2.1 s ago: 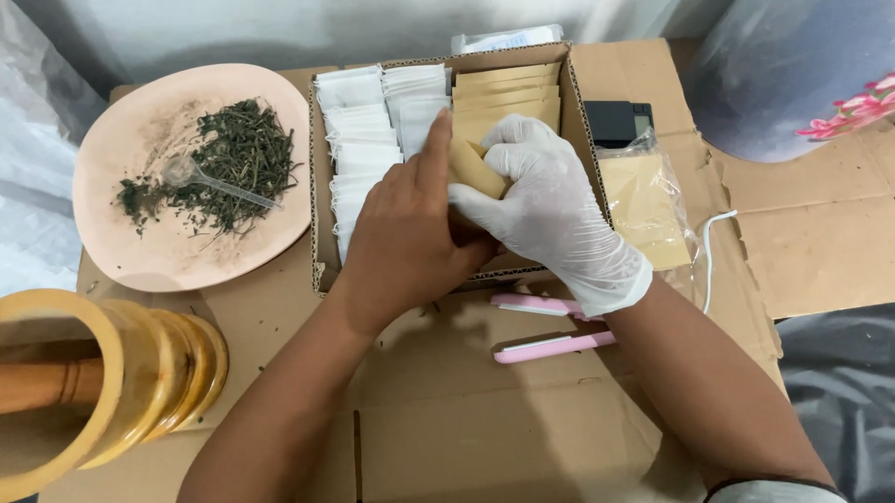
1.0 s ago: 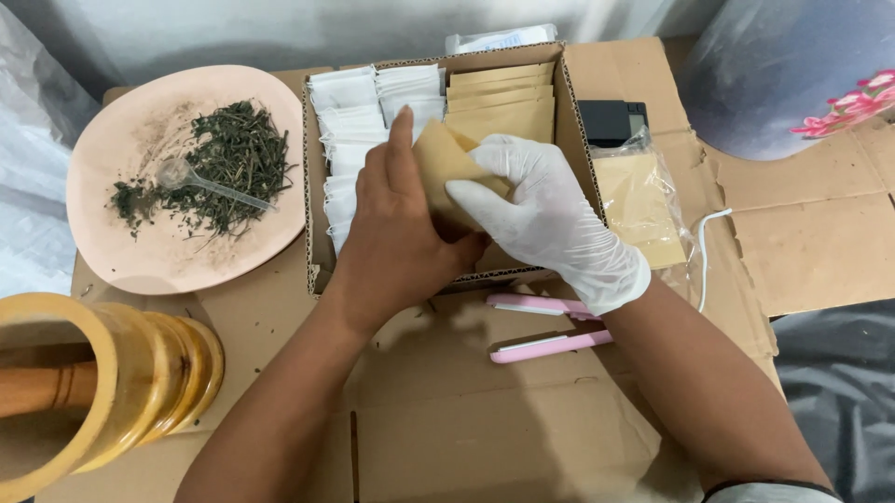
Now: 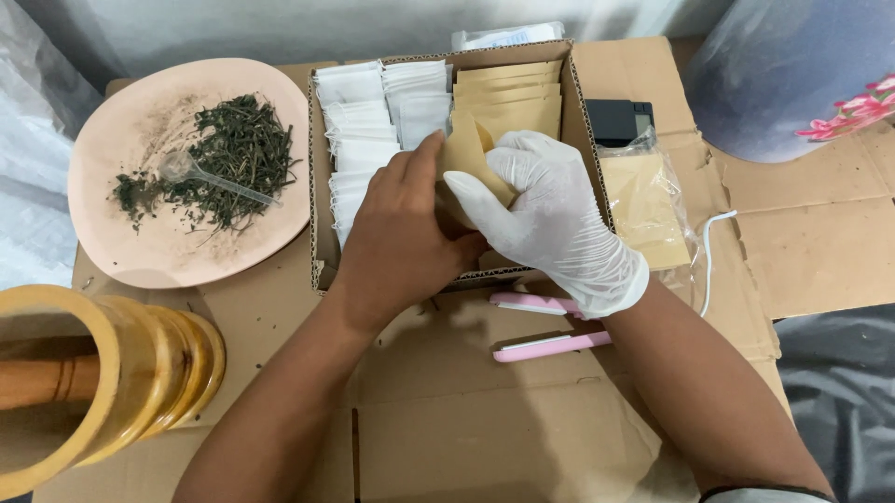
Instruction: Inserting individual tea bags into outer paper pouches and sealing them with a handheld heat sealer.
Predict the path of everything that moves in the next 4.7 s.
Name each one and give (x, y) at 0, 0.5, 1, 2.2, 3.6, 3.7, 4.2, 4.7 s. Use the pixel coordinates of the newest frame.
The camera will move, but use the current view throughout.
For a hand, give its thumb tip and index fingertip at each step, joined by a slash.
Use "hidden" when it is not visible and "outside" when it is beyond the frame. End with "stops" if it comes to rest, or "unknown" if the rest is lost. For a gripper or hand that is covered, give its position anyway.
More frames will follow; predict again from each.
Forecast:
brown paper pouch: (468, 168) (471, 177) (468, 182) (455, 186) (447, 189) (446, 190) (443, 188) (444, 169)
left hand: (487, 238)/(439, 130) (504, 244)/(447, 137) (496, 233)/(452, 165) (476, 215)/(442, 157) (465, 193)/(441, 171) (446, 202)/(440, 173) (468, 197)/(439, 182) (476, 193)/(426, 147)
right hand: (454, 170)/(514, 207) (440, 194)/(518, 212) (444, 189)/(512, 217) (446, 191)/(438, 186) (452, 180)/(450, 145) (454, 185)/(443, 127) (459, 168)/(455, 144) (472, 153)/(474, 117)

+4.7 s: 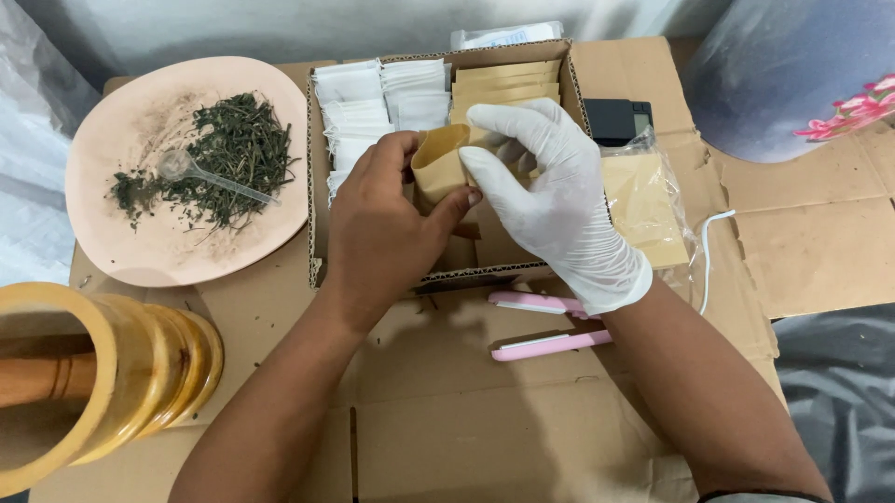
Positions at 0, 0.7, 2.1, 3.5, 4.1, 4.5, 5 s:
brown paper pouch: (442, 168) (457, 156) (454, 195) (453, 183) (452, 188) stops
left hand: (474, 192)/(425, 145) (440, 169)/(432, 145) (444, 181)/(450, 187) (409, 172)/(415, 177) (414, 194)/(426, 158) (415, 191)/(431, 168) (408, 187)/(428, 167)
right hand: (470, 151)/(472, 115) (501, 136)/(485, 102) (464, 170)/(448, 151) (513, 170)/(468, 122) (502, 168)/(468, 127) (515, 179)/(465, 129) (496, 125)/(494, 106)

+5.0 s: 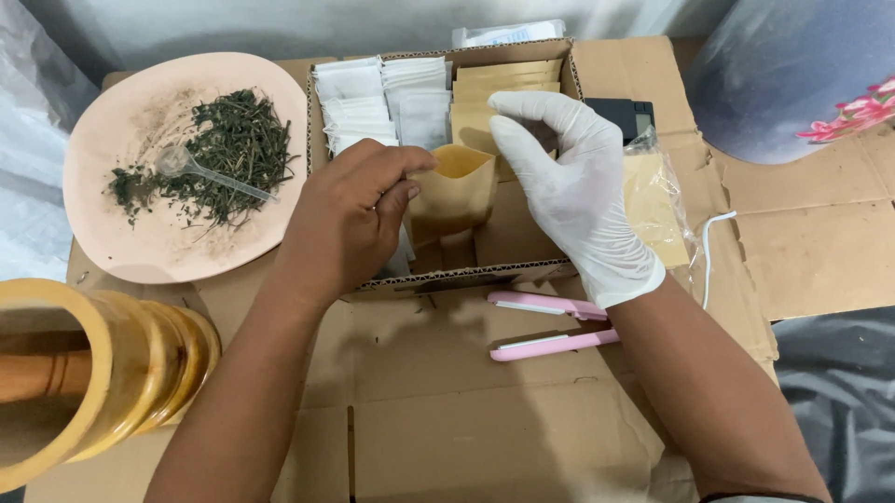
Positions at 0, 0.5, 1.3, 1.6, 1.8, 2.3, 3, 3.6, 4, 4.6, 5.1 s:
brown paper pouch: (452, 191) (452, 191) (441, 155) (441, 157) (438, 158) (437, 171) (437, 178) (444, 175) (444, 168) (446, 184) (449, 178)
left hand: (407, 184)/(428, 164) (412, 189)/(410, 149) (392, 178)/(380, 122) (390, 178)/(388, 143) (392, 176)/(391, 153) (397, 185)/(406, 164) (396, 200)/(409, 167) (396, 196)/(405, 141) (400, 187)/(423, 133) (398, 186)/(436, 157) (402, 182)/(422, 151)
right hand: (498, 122)/(495, 102) (483, 135)/(477, 136) (483, 160)/(475, 177) (483, 161)/(466, 172) (477, 165)/(473, 187) (459, 175)/(479, 207) (462, 179)/(499, 205) (494, 170)/(468, 115) (512, 187)/(460, 120) (509, 204)/(451, 123) (513, 189)/(466, 106)

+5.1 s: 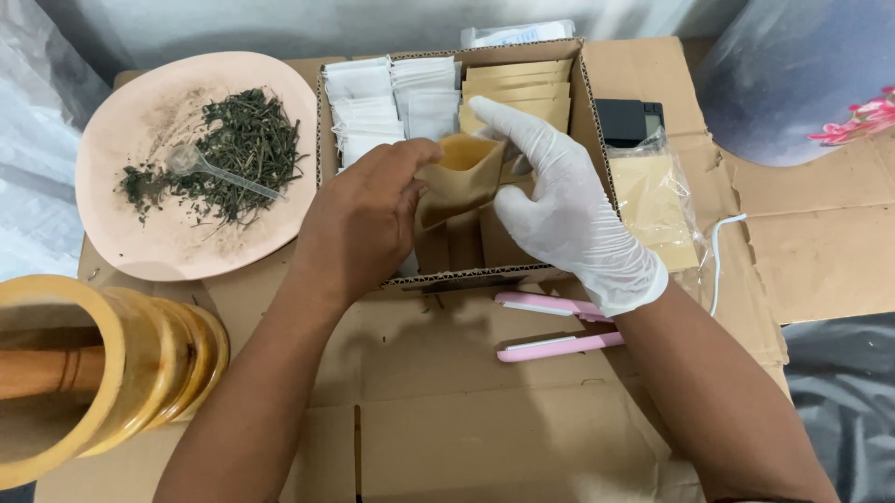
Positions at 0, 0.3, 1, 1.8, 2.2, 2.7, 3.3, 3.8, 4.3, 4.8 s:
brown paper pouch: (459, 179) (456, 181) (457, 181) (457, 188) (461, 189) (462, 189) (453, 200) (464, 218) (462, 201) (416, 184)
white tea bag: (432, 116) (432, 116) (432, 116) (432, 116) (432, 116) (432, 116) (432, 116) (432, 116) (412, 93) (416, 91)
left hand: (411, 183)/(432, 152) (413, 178)/(436, 150) (434, 183)/(441, 150) (412, 171)/(429, 145) (432, 189)/(435, 163) (444, 198)/(434, 179) (393, 208)/(421, 202) (420, 228)/(432, 217) (424, 209)/(428, 208) (372, 172)/(371, 164)
right hand: (522, 190)/(477, 107) (472, 178)/(471, 113) (487, 144)/(477, 138) (490, 129)/(475, 150) (507, 125)/(484, 124) (507, 129)/(501, 115) (461, 135)/(452, 106) (407, 111)/(423, 108) (429, 144)/(432, 122) (435, 157)/(434, 145)

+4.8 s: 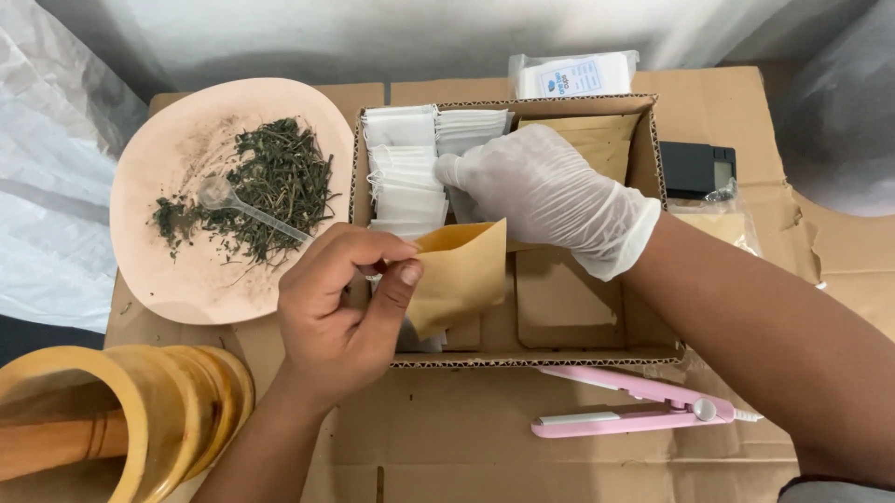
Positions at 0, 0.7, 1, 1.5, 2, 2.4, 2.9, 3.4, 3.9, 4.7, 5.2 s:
brown paper pouch: (456, 277) (472, 285) (476, 285) (509, 285) (496, 280) stops
white tea bag: (466, 200) (464, 187) (471, 175) (517, 238) (514, 228) (518, 230) stops
stack of brown paper pouches: (587, 154) (587, 154) (587, 154) (587, 154) (587, 154) (588, 180) (586, 178) (591, 161) (569, 173) (563, 177) (567, 180)
left hand: (408, 262)/(408, 252) (441, 274)/(442, 270) (446, 278)/(445, 267) (491, 264)/(477, 181) (474, 247)/(463, 232) (473, 249)/(463, 232) (473, 244)/(461, 230) (473, 245)/(463, 231) (472, 246)/(461, 232) (473, 245)/(463, 231) (475, 248)/(465, 225)
right hand: (473, 208)/(472, 194) (473, 155)/(456, 171) (479, 144)/(471, 153) (525, 209)/(521, 186) (585, 274)/(556, 289) (581, 251)/(577, 260) (577, 254)/(574, 251) (559, 224)/(552, 186) (570, 188)/(563, 176) (569, 183)/(559, 128) (577, 187)/(562, 126)

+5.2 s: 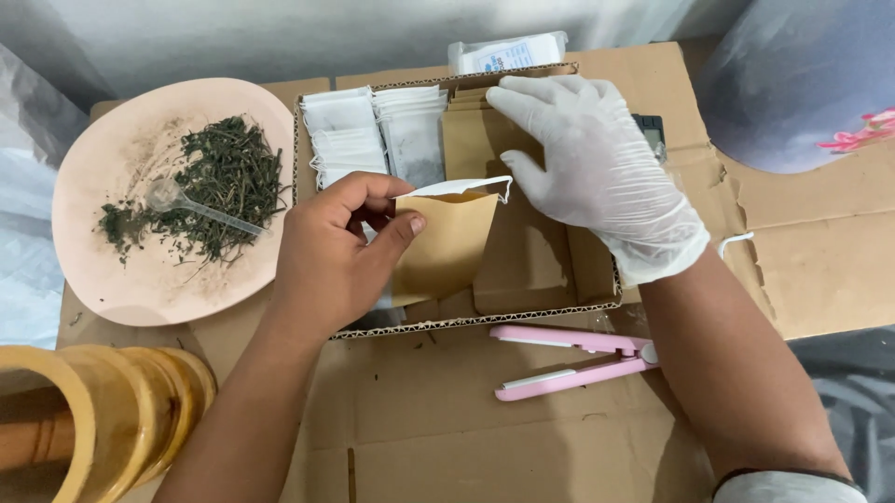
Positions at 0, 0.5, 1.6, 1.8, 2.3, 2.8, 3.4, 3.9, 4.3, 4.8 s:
brown paper pouch: (443, 247) (444, 246) (442, 243) (440, 243) (441, 240) (440, 240) (438, 241) (443, 230) (440, 218) (441, 217)
white tea bag: (453, 186) (457, 188) (453, 184) (452, 186) (453, 181) (452, 182) (455, 193) (452, 202) (440, 182) (433, 168)
stack of brown paper pouches: (489, 137) (490, 142) (486, 132) (487, 133) (484, 138) (484, 135) (485, 127) (500, 117) stops
left hand: (418, 216)/(409, 198) (420, 216)/(416, 192) (413, 214)/(409, 192) (412, 215)/(408, 191) (415, 212)/(408, 189) (415, 211)/(407, 192) (416, 207)/(406, 184) (406, 206)/(403, 180) (397, 194)/(391, 169) (410, 198)/(398, 163)
right hand: (514, 156)/(493, 98) (493, 170)/(481, 87) (508, 140)/(473, 92) (514, 138)/(465, 90) (518, 132)/(470, 85) (513, 126)/(490, 85) (500, 171)/(478, 136) (491, 179)/(470, 148) (555, 169)/(485, 126) (461, 169)/(457, 156)

